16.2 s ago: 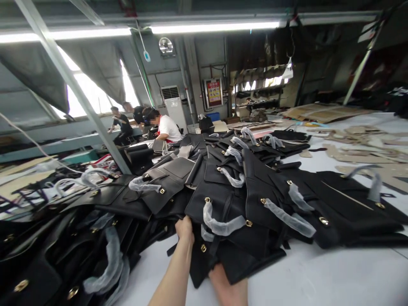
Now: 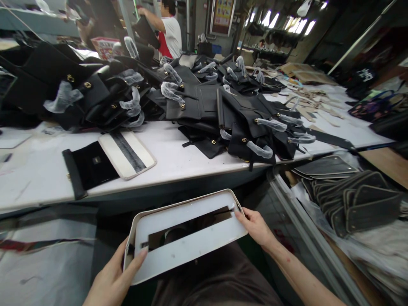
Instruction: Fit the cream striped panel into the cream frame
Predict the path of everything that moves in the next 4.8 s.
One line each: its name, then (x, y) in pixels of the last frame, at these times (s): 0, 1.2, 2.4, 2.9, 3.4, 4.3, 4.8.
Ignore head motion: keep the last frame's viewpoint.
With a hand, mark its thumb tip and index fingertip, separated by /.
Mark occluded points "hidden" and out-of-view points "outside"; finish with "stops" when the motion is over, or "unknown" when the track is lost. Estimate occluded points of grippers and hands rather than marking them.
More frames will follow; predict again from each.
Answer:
cream frame with white slotted insert: (186, 235) (187, 236) (190, 231) (185, 260) stops
cream striped panel with black flap: (126, 153) (126, 153) (126, 153) (126, 153) (125, 151) (139, 182) (185, 196)
left hand: (144, 246)/(139, 234) (140, 249)/(137, 253) (138, 251)/(136, 259) (126, 218)/(124, 221) (124, 155)/(121, 156) (72, 232)/(115, 189) (117, 243)/(128, 233)
right hand: (235, 212)/(233, 218) (236, 216)/(240, 213) (237, 209)/(238, 217) unknown

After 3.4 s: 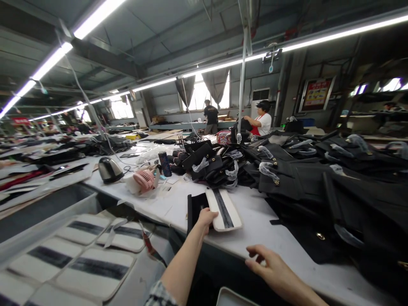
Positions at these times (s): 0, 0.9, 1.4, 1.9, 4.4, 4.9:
cream frame with white slotted insert: (241, 298) (241, 298) (241, 298) outside outside outside
cream striped panel with black flap: (222, 209) (261, 263) outside outside outside outside
left hand: (222, 213)/(218, 211) (235, 283)/(243, 257) outside/(208, 303) outside unknown
right hand: (248, 259)/(247, 255) (292, 274)/(275, 259) unknown

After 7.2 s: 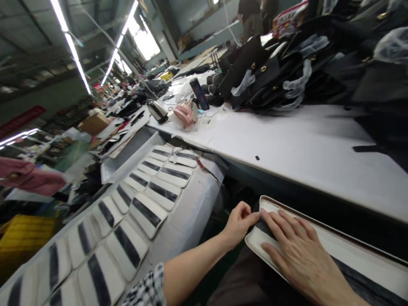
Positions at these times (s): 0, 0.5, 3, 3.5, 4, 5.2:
cream frame with white slotted insert: (331, 265) (344, 280) (338, 273) (327, 268) (330, 268) (341, 251)
cream striped panel with black flap: (331, 268) (344, 285) (336, 270) (334, 270) (333, 268) (334, 249)
left hand: (261, 214)/(251, 217) (263, 218)/(252, 218) outside outside outside outside
right hand: (268, 242)/(263, 215) (276, 242)/(272, 213) unknown

